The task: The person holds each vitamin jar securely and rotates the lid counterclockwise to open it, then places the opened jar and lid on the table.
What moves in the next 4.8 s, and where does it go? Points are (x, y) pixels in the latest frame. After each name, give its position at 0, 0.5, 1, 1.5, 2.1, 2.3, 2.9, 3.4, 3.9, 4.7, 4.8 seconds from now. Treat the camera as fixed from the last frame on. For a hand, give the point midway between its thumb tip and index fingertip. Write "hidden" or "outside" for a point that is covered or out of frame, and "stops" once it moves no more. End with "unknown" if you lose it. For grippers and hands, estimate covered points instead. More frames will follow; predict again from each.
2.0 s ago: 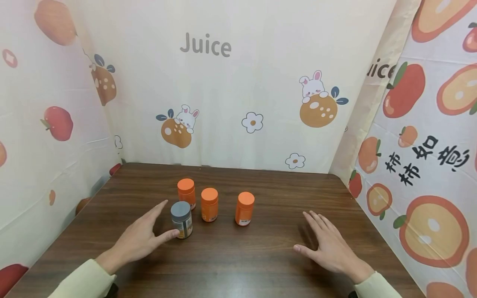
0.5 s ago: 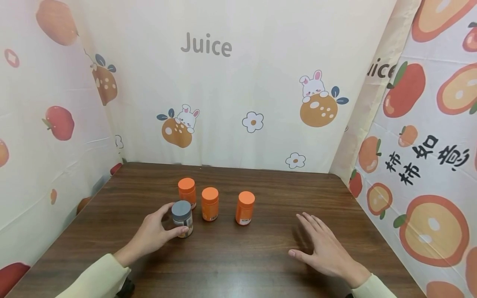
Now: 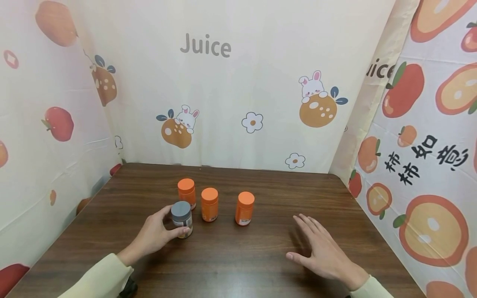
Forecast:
gray vitamin jar: (183, 223) (183, 224) (183, 223) (185, 225) (188, 227) (190, 229) (195, 233) (199, 234) (204, 238) (208, 241) (210, 241)
gray jar lid with orange inside: (180, 210) (181, 209) (181, 210) (183, 212) (189, 214) (192, 216) (199, 219) (205, 222) (210, 227) (216, 231) (217, 232)
left hand: (182, 218) (184, 220) (184, 220) (186, 222) (191, 224) (194, 226) (200, 232) (206, 234) (211, 239) (217, 243) (218, 244)

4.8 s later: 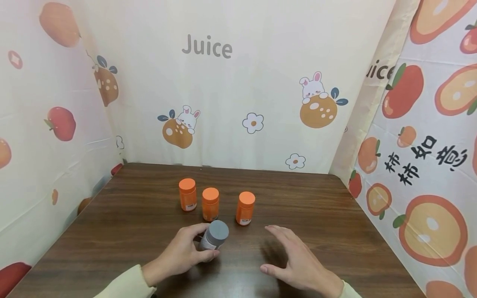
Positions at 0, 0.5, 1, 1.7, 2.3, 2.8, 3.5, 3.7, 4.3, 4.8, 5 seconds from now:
gray vitamin jar: (211, 240) (215, 242) (219, 245) (225, 247) (229, 250) (230, 253) stops
gray jar lid with orange inside: (218, 231) (223, 234) (229, 236) (236, 241) (241, 244) (243, 247) stops
left hand: (219, 243) (223, 247) (227, 251) (234, 255) (238, 260) (239, 263) stops
right hand: (264, 249) (260, 250) (257, 250) (250, 251) (246, 249) (241, 247) (236, 249) (237, 250) stops

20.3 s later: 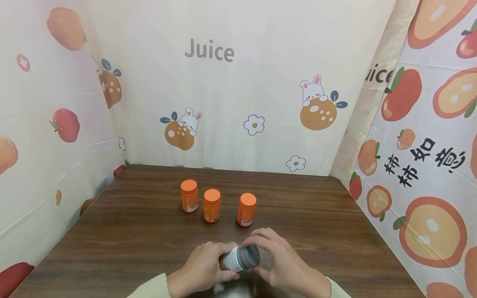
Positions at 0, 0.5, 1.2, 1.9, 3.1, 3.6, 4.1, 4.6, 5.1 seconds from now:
gray jar lid with orange inside: (250, 256) (250, 252) (250, 250) (250, 252) (250, 256) (251, 256) (254, 255) (257, 254) (260, 251)
right hand: (248, 262) (244, 253) (246, 254) (245, 258) (246, 263) (247, 262) (249, 261) (253, 259) (258, 256)

